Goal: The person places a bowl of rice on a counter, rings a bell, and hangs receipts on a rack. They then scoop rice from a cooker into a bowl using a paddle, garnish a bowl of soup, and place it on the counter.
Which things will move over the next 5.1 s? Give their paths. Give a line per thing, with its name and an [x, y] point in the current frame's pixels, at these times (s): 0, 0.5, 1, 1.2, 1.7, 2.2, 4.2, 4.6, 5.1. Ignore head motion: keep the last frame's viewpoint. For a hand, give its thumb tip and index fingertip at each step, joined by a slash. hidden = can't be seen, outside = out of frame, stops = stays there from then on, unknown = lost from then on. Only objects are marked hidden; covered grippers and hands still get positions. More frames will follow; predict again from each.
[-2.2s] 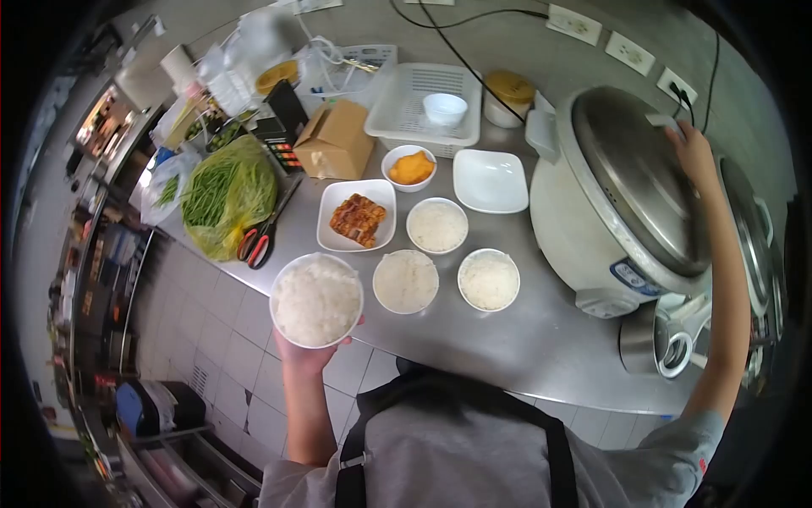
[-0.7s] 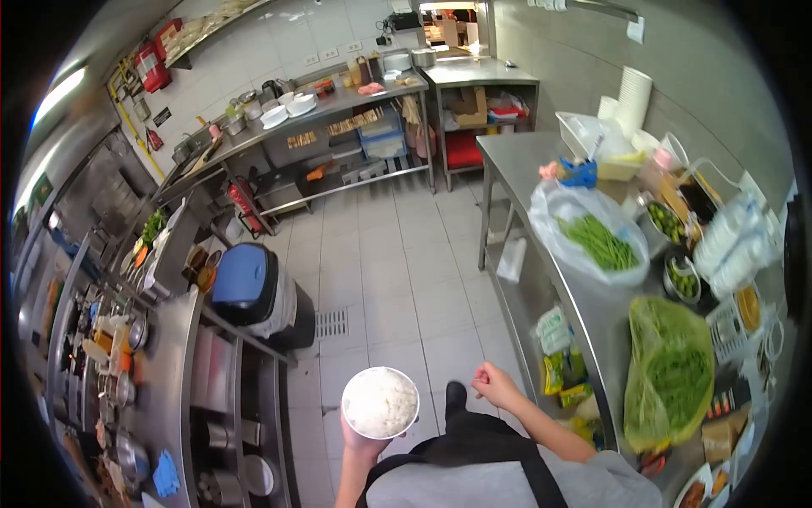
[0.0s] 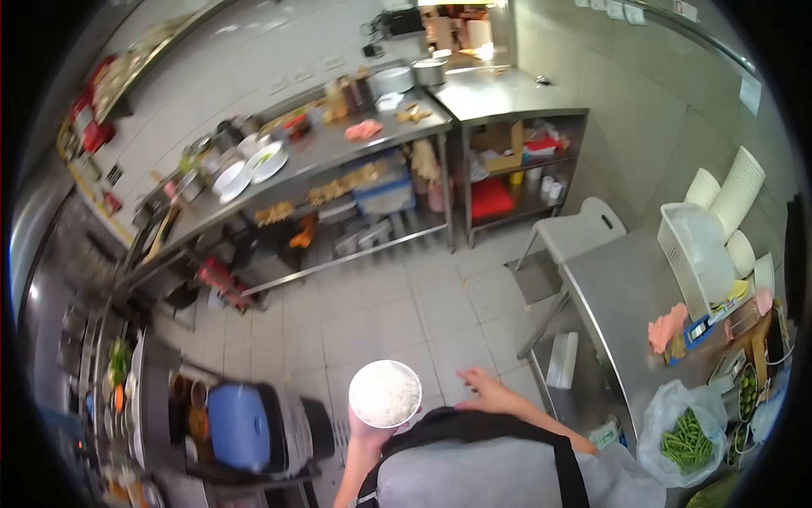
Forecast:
white bowl of rice: [384, 394] [468, 197] [464, 123] [480, 114] [492, 98] [478, 73] stops
white printed receipt slips: hidden hidden [403, 5] [403, 5] [402, 6] [401, 7] hidden [386, 76] [407, 78]
brown wooden clothespin: hidden [411, 106] [411, 106] [411, 106] [411, 106] [411, 106] [411, 106] [452, 84] [494, 64]
pair of wooden clothespins: hidden [499, 71] [499, 71] [499, 71] [499, 71] [499, 71] [427, 90] [422, 111] [422, 111]
left hand: [357, 381]/[393, 370] [442, 164]/[464, 169] [444, 97]/[448, 107] [433, 62]/[434, 66] [415, 36]/[413, 35] [391, 4]/[385, 2] [395, 12]/[383, 6] [379, 82]/[366, 78] [400, 83]/[390, 81]
right hand: [459, 406]/[459, 369] [454, 189]/[465, 168] [450, 115]/[464, 106] [464, 106]/[484, 99] [491, 96]/[498, 92] [488, 94]/[491, 89] [432, 87]/[429, 83] [408, 111]/[405, 112] [496, 60]/[497, 61]

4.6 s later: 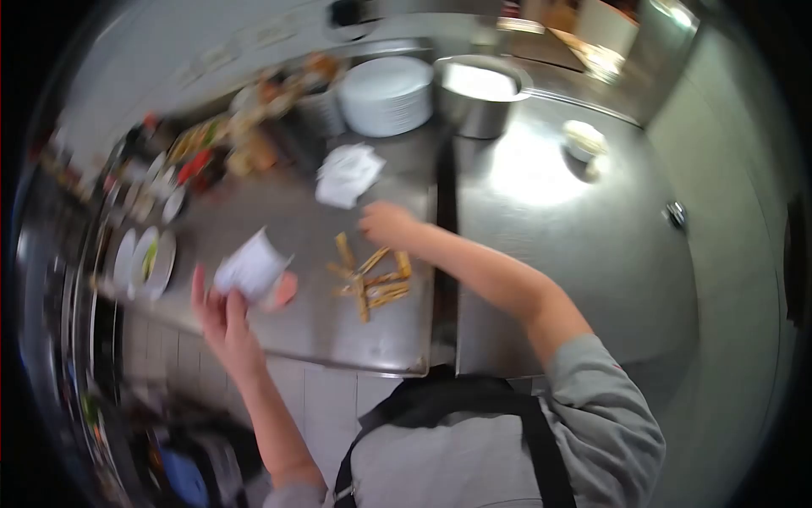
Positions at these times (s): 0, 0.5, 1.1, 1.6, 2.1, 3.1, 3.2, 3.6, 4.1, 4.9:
white bowl of rice: [584, 141] [584, 141] [585, 142] [572, 101] [566, 84] stops
white printed receipt slips: [251, 267] [345, 226] [398, 211] [380, 234] [441, 198] [465, 214] [457, 218] [454, 225] [436, 207] [349, 172]
brown wooden clothespin: [512, 181] [628, 151] [612, 141] [592, 93] [588, 79] stops
left hand: [232, 287]/[201, 263] [322, 247]/[295, 225] [376, 222]/[345, 198] [365, 249]/[332, 230] [422, 213]/[389, 182] [424, 238]/[422, 218] [422, 234]/[415, 211] [434, 240]/[417, 211] [422, 215]/[405, 188] [315, 166]/[292, 164]
right hand: [374, 232]/[370, 229] [638, 143]/[636, 146] [597, 155]/[590, 155] [579, 104]/[576, 108] [537, 133]/[524, 152] [495, 209]/[484, 192] [486, 224]/[474, 203] [487, 215]/[471, 197] [456, 208]/[451, 206] [369, 160]/[380, 143]

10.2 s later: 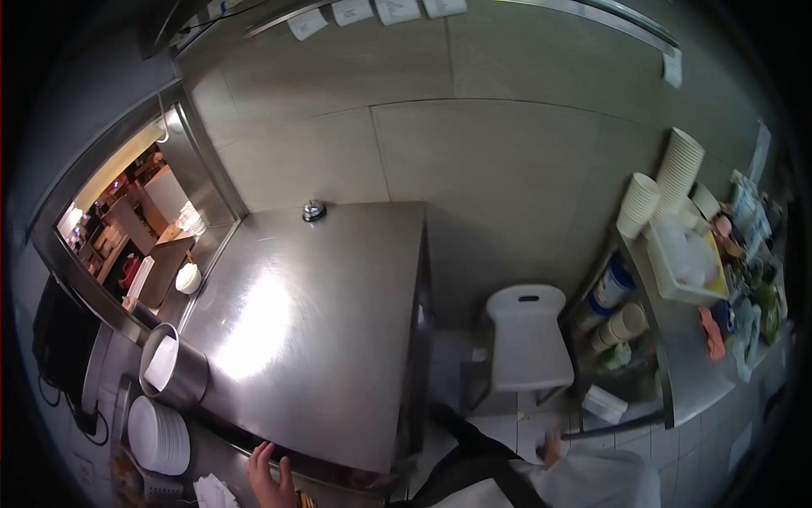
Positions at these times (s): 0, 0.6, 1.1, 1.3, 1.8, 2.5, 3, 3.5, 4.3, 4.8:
left hand: [288, 459]/[274, 446] [632, 443]/[637, 423] [745, 420]/[748, 409] [772, 374]/[775, 364] unknown
right hand: [539, 432]/[545, 422] outside/[608, 504] outside [698, 498]/[697, 499] outside unknown

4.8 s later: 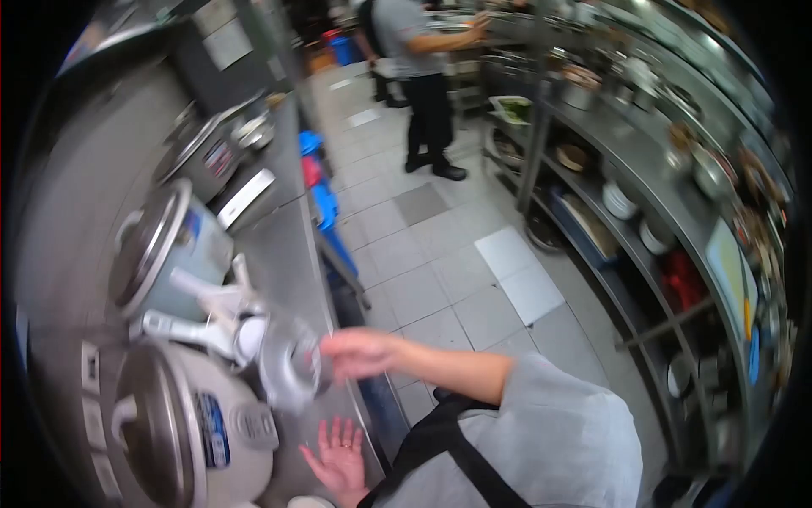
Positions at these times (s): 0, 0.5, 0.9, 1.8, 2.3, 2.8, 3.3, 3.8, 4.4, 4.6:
round metal rice mold: [289, 366] [320, 421] [322, 435] [324, 471] [325, 482] [315, 460] [323, 463] [334, 488] [315, 498] [311, 495]
flat metal mold disc: [250, 338] [250, 338] [250, 338] [250, 338] [249, 342] [236, 325] [323, 465] [334, 488] [319, 501] [314, 496]
left hand: [320, 439]/[332, 416] [325, 424]/[338, 400] [313, 435]/[323, 408] [304, 479]/[312, 447] [304, 493]/[309, 460] [288, 478]/[292, 442] [299, 476]/[296, 452] [309, 501]/[313, 472] outside/[287, 487] outside/[290, 483]
right hand: [327, 343]/[313, 351] [349, 395]/[347, 406] [344, 373]/[348, 380] [266, 346]/[255, 339] [243, 324]/[244, 319] [247, 305]/[250, 299] [292, 438]/[285, 432] [358, 282]/[367, 280] [124, 428]/[111, 416] [109, 423]/[103, 413]

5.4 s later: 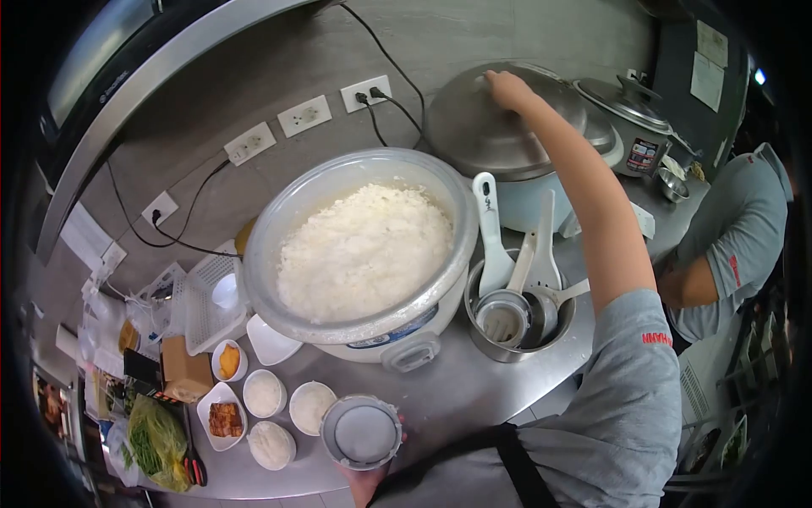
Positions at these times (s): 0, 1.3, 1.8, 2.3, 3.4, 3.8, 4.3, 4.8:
round metal rice mold: [363, 432] [333, 427] [308, 397] [306, 390] [304, 392] [313, 390] [307, 387] [253, 212]
flat metal mold disc: [364, 433] [338, 428] [310, 401] [308, 393] [307, 392] [314, 391] [310, 391] hidden
white rice paddle: [565, 295] hidden [397, 235] [373, 181] [324, 253] [331, 274] [334, 280] [292, 147]
left hand: [332, 424]/[368, 403] [307, 420]/[352, 402] [267, 393]/[297, 363] [270, 387]/[298, 356] [270, 385]/[305, 356] [272, 392]/[303, 361] [265, 390]/[294, 360] [207, 192]/[249, 173]
right hand: [494, 78]/[487, 70] [571, 284]/[577, 280] [418, 202]/[422, 201] [382, 173]/[383, 172] [332, 236]/[322, 241] [341, 257]/[329, 262] [348, 260]/[339, 266] [332, 144]/[331, 143]

